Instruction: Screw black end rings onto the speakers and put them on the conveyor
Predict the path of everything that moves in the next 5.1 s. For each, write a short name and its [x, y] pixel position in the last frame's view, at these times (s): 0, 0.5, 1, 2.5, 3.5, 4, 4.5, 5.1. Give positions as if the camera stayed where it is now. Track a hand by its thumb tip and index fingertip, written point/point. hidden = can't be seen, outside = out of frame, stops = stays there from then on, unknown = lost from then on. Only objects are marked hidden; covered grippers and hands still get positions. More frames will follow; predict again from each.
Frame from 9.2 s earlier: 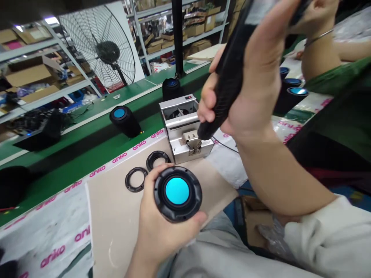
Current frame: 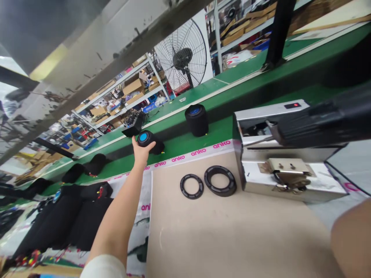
black electric screwdriver: hidden hidden hidden [191, 182] [216, 179] [188, 227] [194, 220] [206, 231]
black speaker with blue cone: [150, 142] [153, 201] [175, 239] [180, 252] [181, 239] [178, 240] [176, 238] [180, 245]
black end ring: [220, 179] [220, 179] [220, 179] [220, 179] [193, 186] [168, 244] [170, 242] [178, 245]
left hand: [147, 137]/[140, 133] [168, 208]/[137, 183] outside/[158, 195] outside/[171, 213] outside/[176, 203] outside/[173, 191] outside/[154, 183] outside/[168, 190]

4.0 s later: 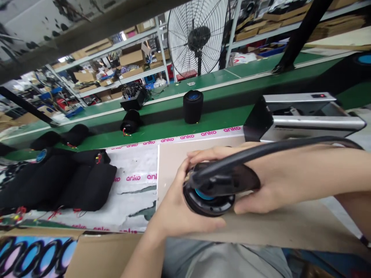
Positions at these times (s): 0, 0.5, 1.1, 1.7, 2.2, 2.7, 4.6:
black electric screwdriver: [229, 179] [233, 174] [244, 184] [240, 171] hidden outside hidden
black speaker with blue cone: [208, 195] [206, 193] [212, 197] [210, 193] [240, 189] [266, 186] [266, 183]
black end ring: [209, 193] [206, 193] [211, 197] [209, 192] [242, 188] [270, 185] [271, 182]
left hand: [233, 229]/[198, 155] [225, 223]/[176, 147] [237, 238]/[194, 154] [243, 230]/[198, 163] [273, 223]/[223, 162] [301, 214]/[252, 159] [314, 217]/[249, 157]
right hand: [233, 202]/[192, 163] [220, 208]/[197, 159] [223, 207]/[210, 171] [227, 203]/[217, 168] unknown

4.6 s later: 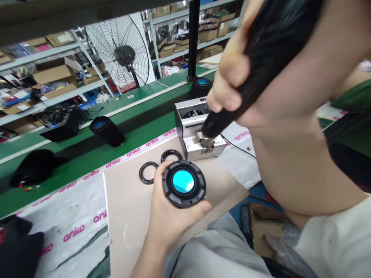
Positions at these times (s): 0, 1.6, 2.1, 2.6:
left hand: [210, 199]/[172, 164] [207, 207]/[170, 156] [205, 203]/[174, 158] [204, 204]/[172, 162]

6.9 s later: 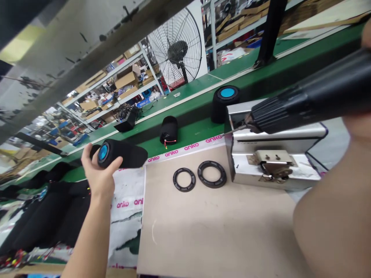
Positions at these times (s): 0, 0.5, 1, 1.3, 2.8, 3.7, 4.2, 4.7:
black electric screwdriver: hidden hidden [248, 137] [208, 171] [207, 217] [218, 217] [211, 211] hidden
black speaker with blue cone: [121, 154] [166, 210] [170, 231] [170, 232] [180, 220] [181, 221] [179, 222] [192, 223]
black end ring: [212, 173] [212, 173] [212, 173] [209, 176] [183, 215] [188, 216] [186, 218] [192, 222]
left hand: [125, 150]/[93, 141] [185, 241]/[149, 183] [183, 268]/[155, 185] outside/[162, 182] [205, 273]/[182, 188] [202, 276]/[177, 186] outside/[180, 186] [217, 261]/[189, 190]

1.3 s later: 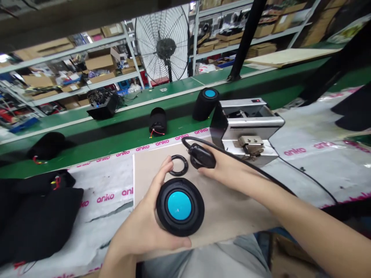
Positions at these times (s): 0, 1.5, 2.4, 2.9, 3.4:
black electric screwdriver: [201, 155] [226, 180] [230, 181] [221, 180] hidden
black speaker with blue cone: [180, 207] [194, 191] [196, 192] [194, 193] [206, 191]
black end ring: [200, 161] [195, 188] [197, 189] [195, 192] [203, 192]
left hand: [190, 248]/[168, 161] [225, 227]/[192, 164] [224, 231]/[186, 162] [231, 249]/[188, 163] [234, 216]/[198, 165]
right hand: [199, 167]/[199, 148] [211, 207]/[187, 163] [201, 191]/[191, 158] [206, 209]/[191, 168] unknown

